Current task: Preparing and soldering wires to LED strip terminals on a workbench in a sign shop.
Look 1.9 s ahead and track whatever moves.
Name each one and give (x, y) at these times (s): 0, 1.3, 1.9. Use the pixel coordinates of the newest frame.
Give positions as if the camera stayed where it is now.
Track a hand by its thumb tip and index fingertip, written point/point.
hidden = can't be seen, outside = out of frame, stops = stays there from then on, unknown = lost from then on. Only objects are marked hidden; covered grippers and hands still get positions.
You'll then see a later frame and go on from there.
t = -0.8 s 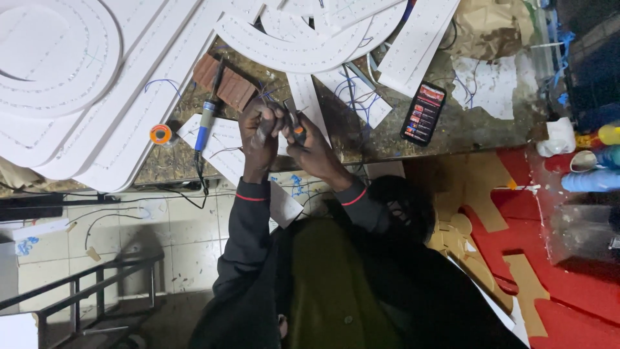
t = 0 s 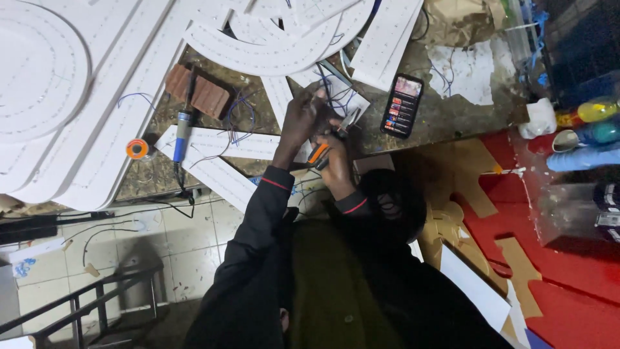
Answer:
orange-handled wire cutters: (321, 152) (294, 159) (301, 137)
short thin blue wire: (326, 97) (273, 142) (235, 121)
left hand: (324, 93)/(323, 90) (271, 130)/(273, 121) (227, 103)/(229, 93)
right hand: (320, 133)/(325, 136) (286, 167)/(281, 158) (292, 146)/(286, 148)

